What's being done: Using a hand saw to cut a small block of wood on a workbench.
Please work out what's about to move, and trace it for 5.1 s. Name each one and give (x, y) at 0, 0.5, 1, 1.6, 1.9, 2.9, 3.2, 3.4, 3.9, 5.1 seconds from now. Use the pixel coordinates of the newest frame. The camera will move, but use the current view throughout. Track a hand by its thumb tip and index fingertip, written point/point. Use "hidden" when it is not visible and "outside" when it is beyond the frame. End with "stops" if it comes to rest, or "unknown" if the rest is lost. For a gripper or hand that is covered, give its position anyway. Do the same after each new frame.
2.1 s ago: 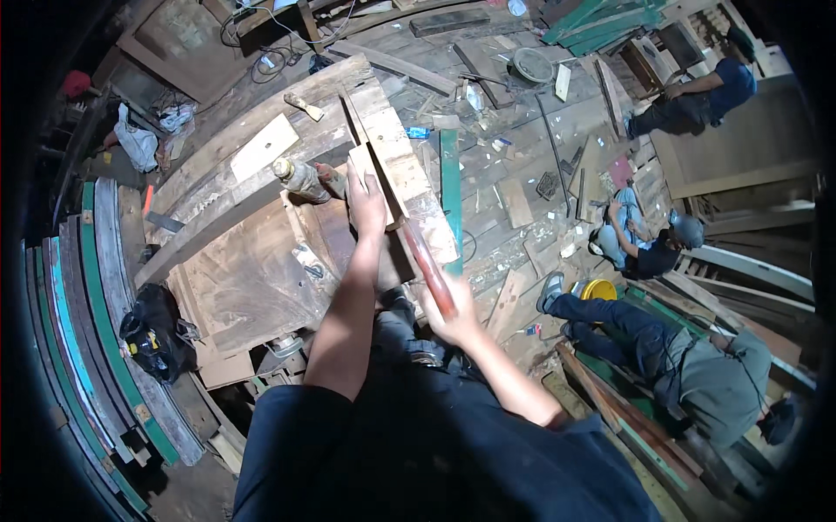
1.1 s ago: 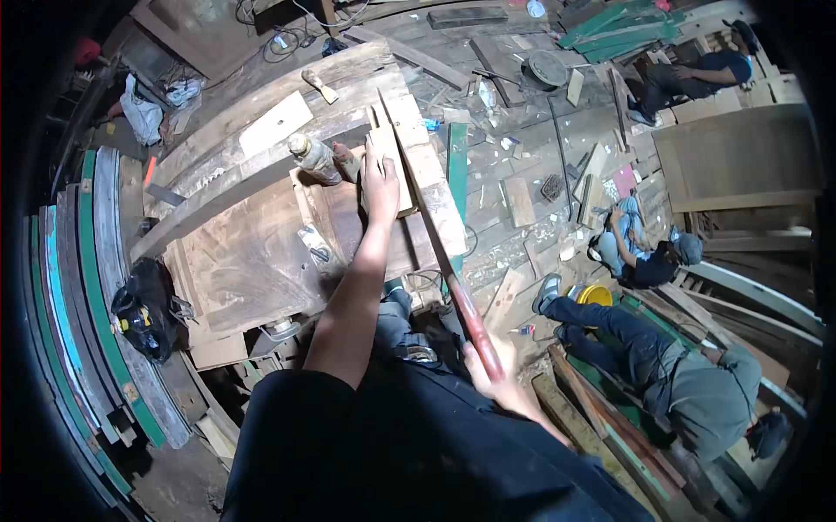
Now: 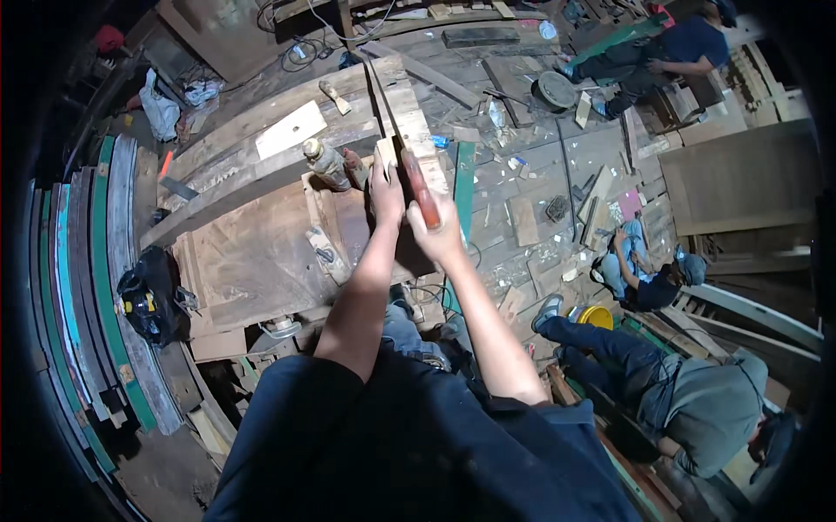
hand saw with red-brown handle: (401, 144) (418, 168) (444, 292) (424, 206) (432, 242) (405, 148) (451, 240) (419, 169) (436, 231) (437, 226)
small pale wood block: (391, 170) (399, 173) (386, 176) (389, 174) (397, 173) (393, 170) (405, 180) (399, 174) (402, 177) (408, 177)
right hand: (412, 209)/(417, 208) (435, 241)/(437, 238) (451, 375)/(452, 366) (426, 283)/(432, 273) (432, 321)/(437, 314) (408, 213)/(416, 221) (467, 340)/(477, 346) (435, 252)/(445, 255) (448, 340)/(457, 340) (455, 337)/(464, 334)

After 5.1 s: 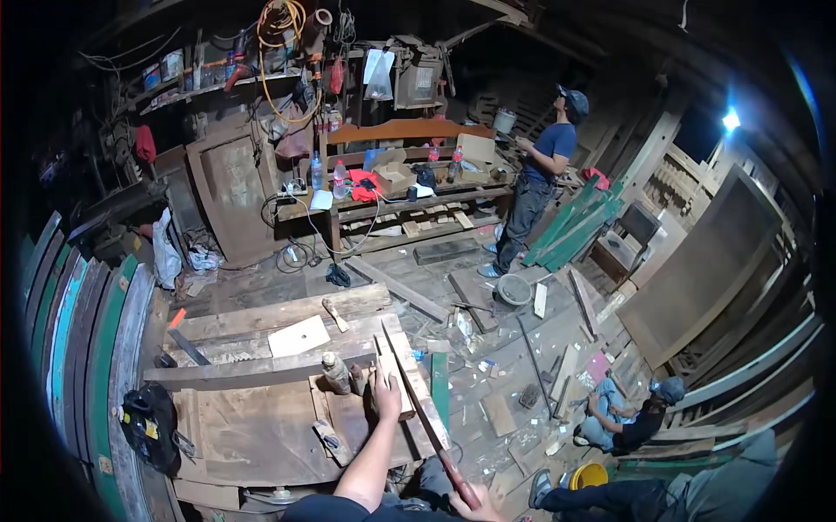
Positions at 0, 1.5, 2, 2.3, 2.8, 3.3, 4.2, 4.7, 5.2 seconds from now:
hand saw with red-brown handle: (423, 418) (396, 364) (418, 351) (462, 377) (510, 463) (509, 455) (481, 392) (444, 420) (424, 425)
small pale wood block: (396, 384) (358, 381) (371, 378) (385, 388) (393, 401) (386, 428) (402, 409) (400, 407) (397, 402)
left hand: (392, 374)/(378, 362) (366, 376)/(352, 365) (384, 379)/(364, 364) (389, 384)/(365, 368) (400, 411)/(370, 398) (411, 451)/(400, 452) (421, 433)/(379, 395) (388, 401)/(374, 382) (389, 380)/(378, 363)
right hand: (447, 495)/(455, 492) (390, 428)/(396, 427) (414, 402)/(416, 401) (473, 412)/(475, 409) (530, 469)/(532, 470) (526, 458)/(531, 459) (496, 441)/(492, 457) (469, 475)/(472, 491) (459, 489)/(465, 502)

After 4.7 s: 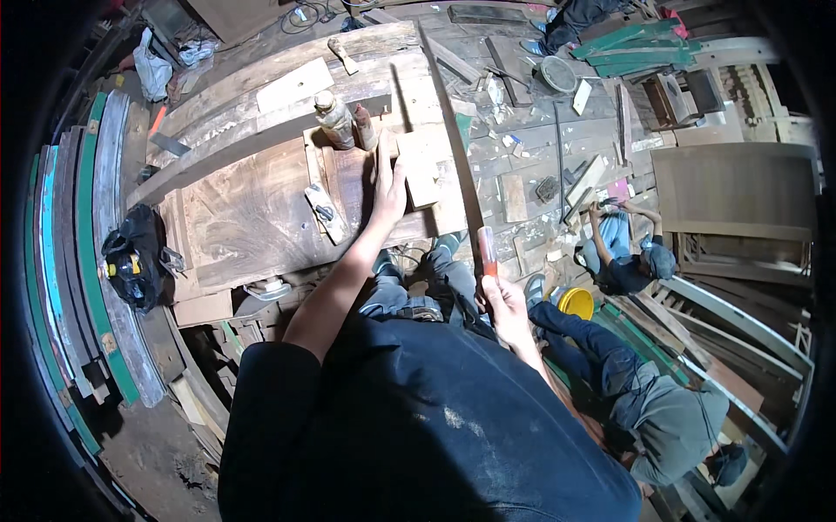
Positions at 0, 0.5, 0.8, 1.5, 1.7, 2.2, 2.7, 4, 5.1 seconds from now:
hand saw with red-brown handle: (470, 196) (444, 199) (447, 206) (444, 223) (443, 222) (440, 221) (441, 223) (443, 223) (442, 201)
left hand: (401, 160)/(385, 134) (405, 133)/(393, 109) (404, 134)/(395, 113) (406, 135)/(406, 132) (406, 139)/(411, 132) (392, 140)/(399, 140) (399, 141)/(406, 137) (396, 142)/(400, 141) (401, 147)/(401, 147)
right hand: (487, 279)/(484, 301) (472, 298)/(475, 317) (475, 305)/(473, 326) (473, 332)/(471, 354) (474, 333)/(471, 355) (482, 337)/(481, 361) (476, 341)/(478, 358) (482, 334)/(484, 357) (483, 303)/(486, 330)

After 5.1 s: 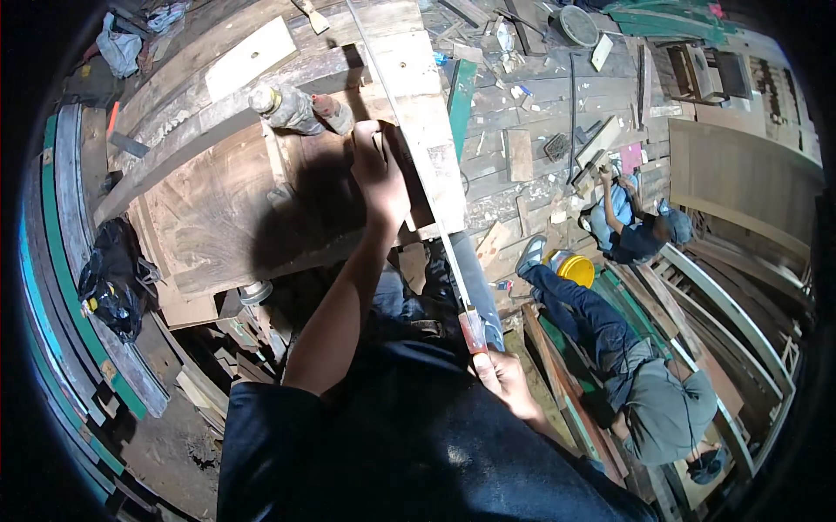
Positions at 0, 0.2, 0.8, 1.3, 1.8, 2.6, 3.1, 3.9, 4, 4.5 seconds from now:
hand saw with red-brown handle: (436, 215) (433, 213) (464, 244) (556, 238) (523, 267) (531, 226) (521, 226) (452, 180) (445, 176) (439, 183)
small pale wood block: (397, 172) (398, 174) (412, 143) (398, 132) (394, 138) (384, 163) (397, 154) (392, 136) stops
left hand: (383, 135)/(384, 133) (379, 130)/(381, 130) (401, 92)/(399, 91) (388, 68)/(390, 69) (389, 55)/(390, 49) (377, 215)/(399, 146) (386, 178)/(388, 116) (371, 91)/(373, 79) (371, 91)/(376, 80) (376, 83)/(370, 78)
right hand: (477, 358)/(478, 375) (475, 358)/(476, 376) (494, 386)/(490, 402) (541, 387)/(516, 395) (541, 317)/(516, 333) (507, 317)/(518, 328) (501, 325)/(511, 334) (455, 304)/(462, 307) (452, 304)/(460, 306) (445, 304)/(455, 303)

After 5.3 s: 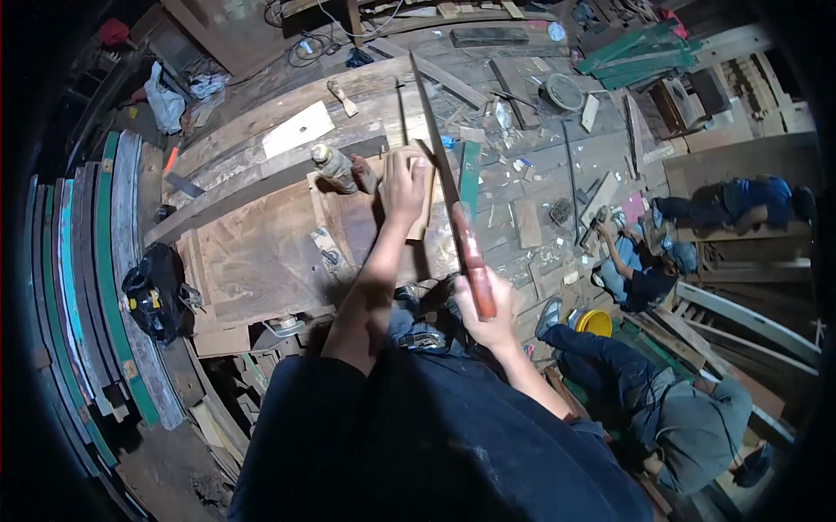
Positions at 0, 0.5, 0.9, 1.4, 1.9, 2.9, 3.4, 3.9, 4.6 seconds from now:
hand saw with red-brown handle: (451, 193) (436, 179) (456, 215) (459, 254) (446, 254) (435, 243) (446, 232) (435, 218) (439, 226)
left hand: (423, 159)/(415, 154) (419, 146)/(411, 147) (425, 144)/(416, 145) (419, 142)/(408, 145) (399, 142)/(393, 147) (391, 148)/(387, 152) (394, 144)/(391, 147) stops
right hand: (459, 281)/(462, 282) (445, 259)/(453, 269) (472, 309)/(477, 311) (474, 356)/(482, 348) (462, 351)/(465, 331) (449, 333)/(450, 322) (456, 313)/(460, 315) (436, 299)/(444, 295) (459, 312)/(465, 299)

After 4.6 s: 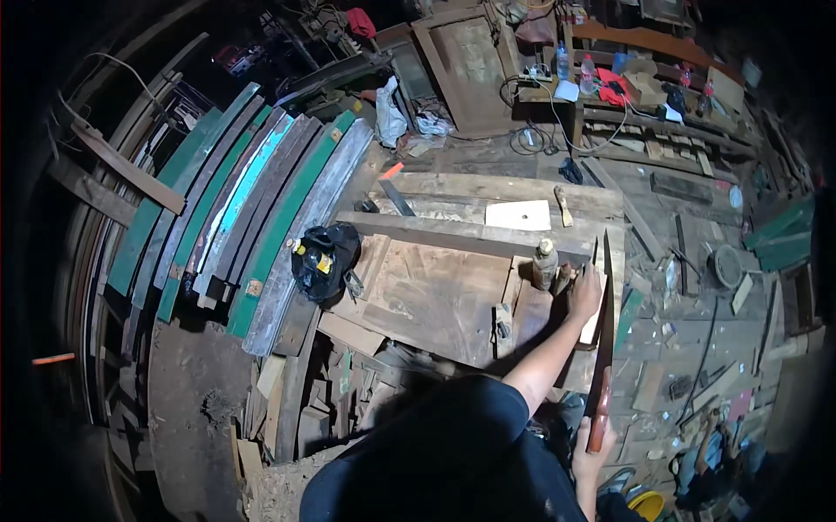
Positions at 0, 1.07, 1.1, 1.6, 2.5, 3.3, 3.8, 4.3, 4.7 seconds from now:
hand saw with red-brown handle: (605, 346) (612, 346) (612, 341) (610, 351) (607, 319) (609, 352) (608, 359) (610, 357) (607, 349)
right hand: (582, 419)/(591, 411) (601, 411)/(605, 407) (601, 408)/(606, 403) (589, 426)/(598, 421) (584, 383)/(585, 388) (581, 423)/(585, 428) (578, 432)/(582, 435) (580, 429)/(583, 432) (575, 420)/(579, 424)

